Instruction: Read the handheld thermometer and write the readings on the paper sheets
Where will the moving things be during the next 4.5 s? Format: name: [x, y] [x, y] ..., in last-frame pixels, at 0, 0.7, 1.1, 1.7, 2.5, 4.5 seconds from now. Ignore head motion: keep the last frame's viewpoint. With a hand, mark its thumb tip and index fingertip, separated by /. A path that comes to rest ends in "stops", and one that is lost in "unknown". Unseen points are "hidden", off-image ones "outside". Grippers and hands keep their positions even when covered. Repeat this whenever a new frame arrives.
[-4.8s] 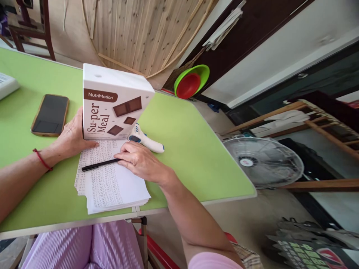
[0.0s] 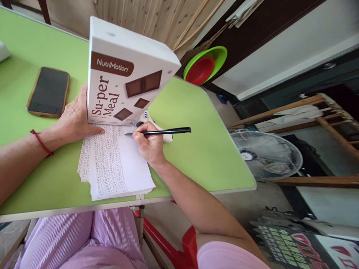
white NutriMotion Super Meal box: [128, 75] [128, 75] [128, 75] [127, 75] [127, 75] [121, 70]
black pen: [158, 132] [157, 131] [164, 137] [169, 141] [174, 110] [108, 155]
white and blue handheld infrared thermometer: [153, 125] [153, 125] [153, 125] [153, 125] [153, 125] [179, 104]
left hand: [105, 132]/[101, 86] [105, 132]/[102, 87] [104, 131]/[100, 88] [105, 131]/[99, 88] [107, 130]/[99, 86] [103, 105]/[92, 88]
right hand: [133, 133]/[136, 137] [133, 133]/[137, 137] [139, 130]/[136, 127] [140, 130]/[138, 127] [139, 129]/[143, 135] [162, 115]/[162, 112]

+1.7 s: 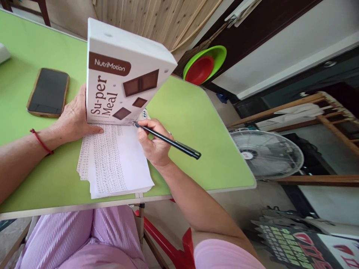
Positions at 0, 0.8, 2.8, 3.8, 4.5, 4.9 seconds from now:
white NutriMotion Super Meal box: [126, 75] [125, 75] [119, 70] stops
black pen: [167, 140] [172, 109] [108, 154] stops
white and blue handheld infrared thermometer: [146, 117] [146, 117] [177, 103] [131, 126] stops
left hand: [104, 130]/[99, 88] [106, 129]/[98, 86] [102, 104]/[91, 88] [103, 102]/[97, 96] [106, 107]/[96, 95] [104, 107]/[97, 96]
right hand: [138, 129]/[137, 127] [137, 127]/[142, 134] [160, 114]/[161, 111] [125, 132]/[120, 133] [126, 131]/[122, 136] [127, 131]/[121, 136]

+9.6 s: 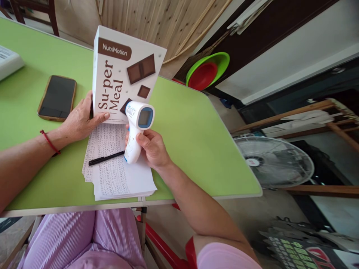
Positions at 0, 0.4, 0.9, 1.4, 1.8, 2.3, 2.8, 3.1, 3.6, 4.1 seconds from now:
white NutriMotion Super Meal box: [125, 77] [125, 76] [125, 76] [125, 76] [125, 77] [127, 79] [129, 84] [129, 84] [128, 83] [128, 80]
black pen: [112, 156] [112, 156] [112, 156] [112, 156] [112, 156] [112, 156] [112, 156] [112, 156] [112, 155] [166, 138]
white and blue handheld infrared thermometer: [136, 130] [136, 130] [136, 130] [136, 130] [137, 130] [168, 114] [151, 127] [151, 127] [154, 128] [154, 128]
left hand: [112, 116]/[106, 98] [112, 115]/[106, 97] [112, 116]/[106, 98] [112, 116]/[106, 98] [110, 116]/[104, 97] [110, 118]/[104, 96] [108, 122]/[104, 95] [105, 123]/[100, 89] stops
right hand: [135, 134]/[128, 137] [134, 134]/[127, 137] [134, 134]/[126, 136] [135, 135]/[125, 136] [135, 135]/[128, 138] [156, 128]/[158, 123] [150, 135]/[147, 121] [154, 134]/[149, 120] [126, 151]/[123, 153] [135, 136]/[137, 134]

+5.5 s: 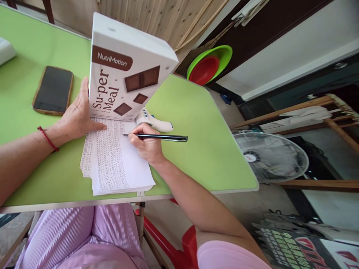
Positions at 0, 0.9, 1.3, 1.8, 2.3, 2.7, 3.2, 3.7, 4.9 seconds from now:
black pen: [156, 137] [156, 137] [156, 137] [158, 136] [158, 135] [159, 135] [158, 134] [158, 135] [164, 138]
left hand: [105, 130]/[101, 86] [103, 129]/[98, 82] [104, 129]/[99, 80] [104, 129]/[96, 79] [104, 129]/[99, 81] [107, 129]/[98, 79] [105, 129]/[97, 80] [105, 130]/[98, 80] [103, 129]/[99, 83]
right hand: [128, 135]/[133, 138] [129, 135]/[133, 139] [130, 135]/[133, 139] [132, 134]/[136, 138] [132, 135]/[136, 138] [133, 133]/[136, 137] [131, 133]/[135, 137] [132, 133]/[135, 138] [136, 129]/[135, 129]

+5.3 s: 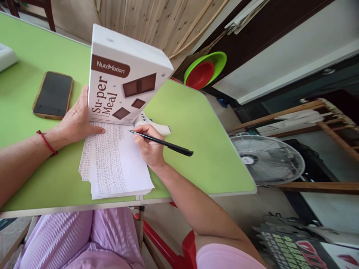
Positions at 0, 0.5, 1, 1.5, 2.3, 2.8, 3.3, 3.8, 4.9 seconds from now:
black pen: [162, 142] [162, 143] [162, 142] [162, 142] [161, 142] [162, 132] [164, 130] [165, 132] [165, 124]
left hand: [102, 132]/[98, 88] [103, 133]/[100, 89] [104, 133]/[103, 91] [104, 133]/[101, 89] [103, 132]/[100, 90] [101, 131]/[94, 85] [101, 131]/[93, 80] [100, 133]/[94, 88] [102, 133]/[101, 91]
right hand: [133, 134]/[133, 133] [133, 134]/[133, 134] [133, 134]/[133, 134] [133, 134]/[133, 134] [132, 135]/[133, 135] [136, 129]/[134, 140] [140, 128]/[137, 138] [140, 128]/[135, 137] [142, 127]/[138, 140]

